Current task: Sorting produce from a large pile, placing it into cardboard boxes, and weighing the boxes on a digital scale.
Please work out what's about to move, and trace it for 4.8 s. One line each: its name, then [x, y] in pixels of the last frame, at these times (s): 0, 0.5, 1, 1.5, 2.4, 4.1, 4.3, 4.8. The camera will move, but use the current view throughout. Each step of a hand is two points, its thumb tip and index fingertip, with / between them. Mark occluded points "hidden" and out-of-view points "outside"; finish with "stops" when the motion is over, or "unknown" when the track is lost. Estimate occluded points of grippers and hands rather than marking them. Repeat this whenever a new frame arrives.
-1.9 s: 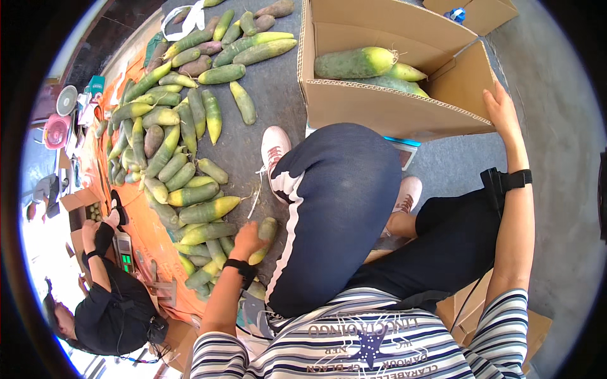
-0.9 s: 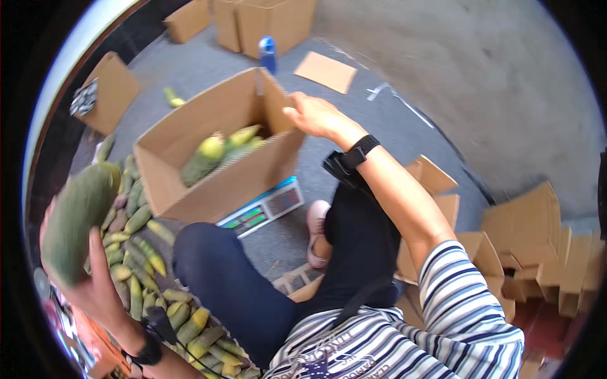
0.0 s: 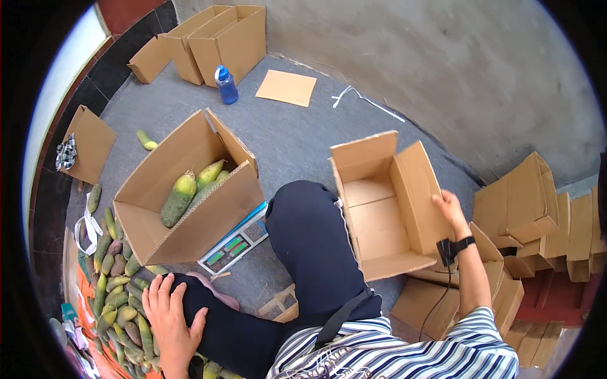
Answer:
small open cardboard box: [387, 207] [367, 152] [333, 109] [275, 71] stops
green radish with pointed yellow tip: hidden hidden hidden hidden hidden [198, 297] [153, 282] [202, 200]
left hand: [200, 313]/[181, 288] [187, 328]/[165, 309] [184, 322]/[163, 303] [183, 317]/[164, 299] [193, 314]/[172, 299] [194, 307]/[200, 305] [166, 316]/[150, 305] [149, 246]/[137, 231]
right hand: [433, 197]/[430, 197] [401, 165]/[400, 159] [384, 114]/[382, 113] [326, 139]/[322, 138] [168, 198]/[165, 188] [199, 222]/[198, 200] [196, 225]/[197, 205] [204, 223]/[207, 208]

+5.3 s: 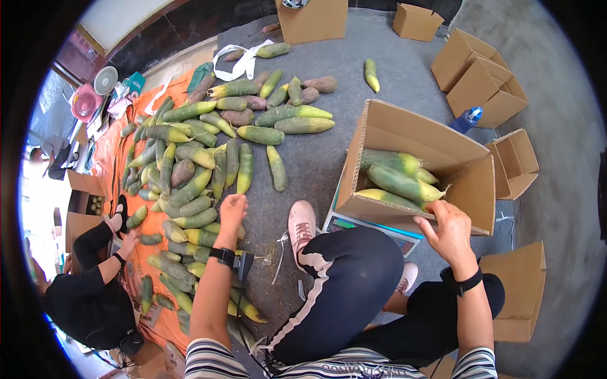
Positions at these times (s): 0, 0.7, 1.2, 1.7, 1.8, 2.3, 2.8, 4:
pale yellow-green radish: [194, 154] [197, 154] [223, 172] [358, 153] [407, 168] [424, 186] [435, 198] [435, 198]
tall open cardboard box: [512, 289] [512, 289] [512, 289] [512, 289] [512, 289] [512, 289] [502, 307] [519, 213]
left hand: [247, 197]/[247, 196] [212, 158]/[214, 169] [214, 190]/[222, 191] [253, 183]/[283, 173] [329, 168]/[342, 163] [346, 273]/[367, 233] [342, 266]/[369, 226] [352, 263]/[356, 224]
right hand: [418, 219]/[432, 213] [425, 232]/[436, 213] [423, 232]/[434, 214] [410, 221]/[429, 217] [408, 223]/[427, 219] [411, 223]/[425, 212] [484, 319]/[488, 322] [421, 313]/[419, 310]

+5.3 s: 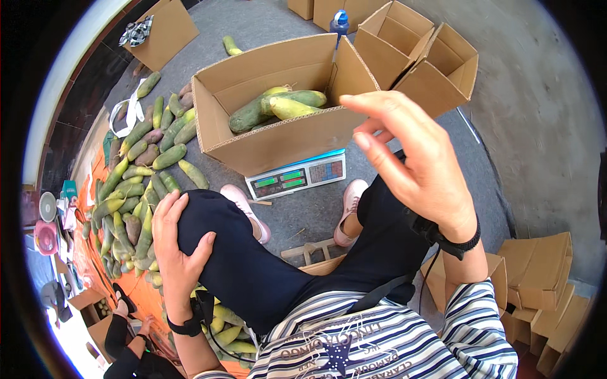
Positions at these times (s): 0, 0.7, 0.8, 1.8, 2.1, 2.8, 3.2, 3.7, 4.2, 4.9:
tall open cardboard box: hidden hidden hidden hidden hidden [491, 244] [491, 244] [491, 244] [491, 244] [503, 177]
right hand: [367, 134]/[353, 100] [317, 103]/[324, 96] [317, 105]/[325, 99] outside [438, 356]/[428, 343] [406, 178]/[410, 182] [403, 184]/[410, 184] [473, 193]/[479, 194] [469, 264]/[483, 267] [494, 174]/[495, 172]

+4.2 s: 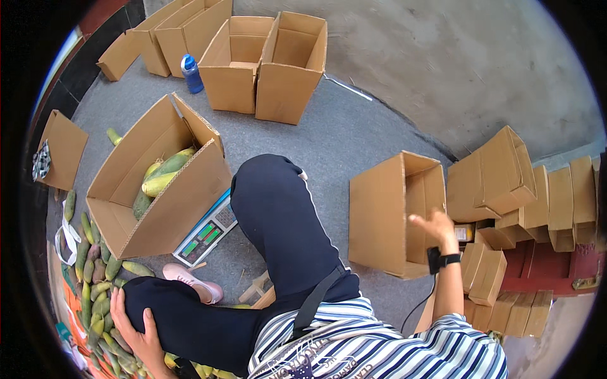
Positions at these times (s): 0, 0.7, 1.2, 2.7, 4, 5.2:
tall open cardboard box: [396, 214] [388, 134] [343, 74] stops
right hand: [413, 219]/[432, 212] [390, 125]/[392, 121] [335, 92]/[337, 76] [272, 203]/[257, 183] [171, 347]/[138, 301] [204, 347]/[171, 329]

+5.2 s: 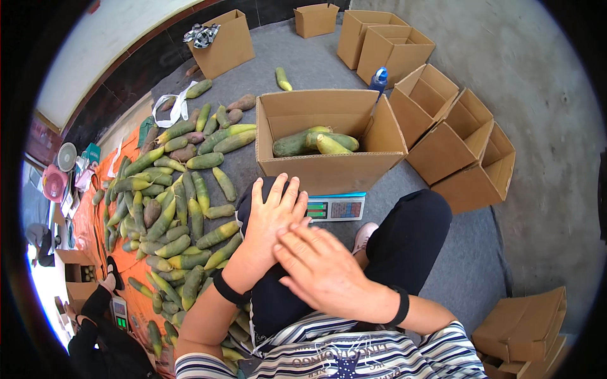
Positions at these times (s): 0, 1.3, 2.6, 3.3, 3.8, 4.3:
tall open cardboard box: hidden outside [435, 361] [486, 228] [492, 215] [493, 220]
left hand: [303, 219]/[302, 194] [267, 221]/[266, 197] [300, 139]/[300, 127] [281, 142]/[281, 127] [268, 146]/[269, 129] [248, 134]/[238, 121]
right hand: [287, 282]/[280, 247] [387, 208]/[406, 183] [446, 344]/[450, 345] [484, 257]/[486, 249] [492, 239]/[494, 237] [476, 195]/[479, 191]

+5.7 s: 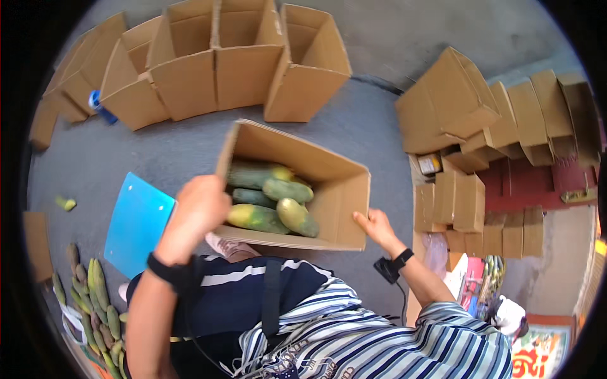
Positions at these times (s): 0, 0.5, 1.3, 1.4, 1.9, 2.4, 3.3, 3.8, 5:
large cardboard box of radishes: [294, 188] [389, 261] [349, 263] [349, 263] hidden hidden hidden hidden hidden
tall open cardboard box: [305, 64] [305, 64] [303, 61] [298, 67] [249, 143] [261, 130] [80, 239] [85, 240] [87, 232]
left hand: [212, 198]/[207, 195] [251, 168]/[244, 166] [111, 286]/[112, 287] [115, 291]/[114, 291] [116, 270]/[114, 271] [116, 257]/[113, 258] [83, 283]/[73, 285] [97, 273]/[82, 274] [91, 339]/[72, 338]
right hand: [353, 210]/[360, 219] [424, 309]/[430, 308] [322, 85]/[327, 75] [305, 91]/[312, 85] [220, 152]/[214, 131] [283, 141]/[290, 133] [92, 273]/[81, 265] unknown

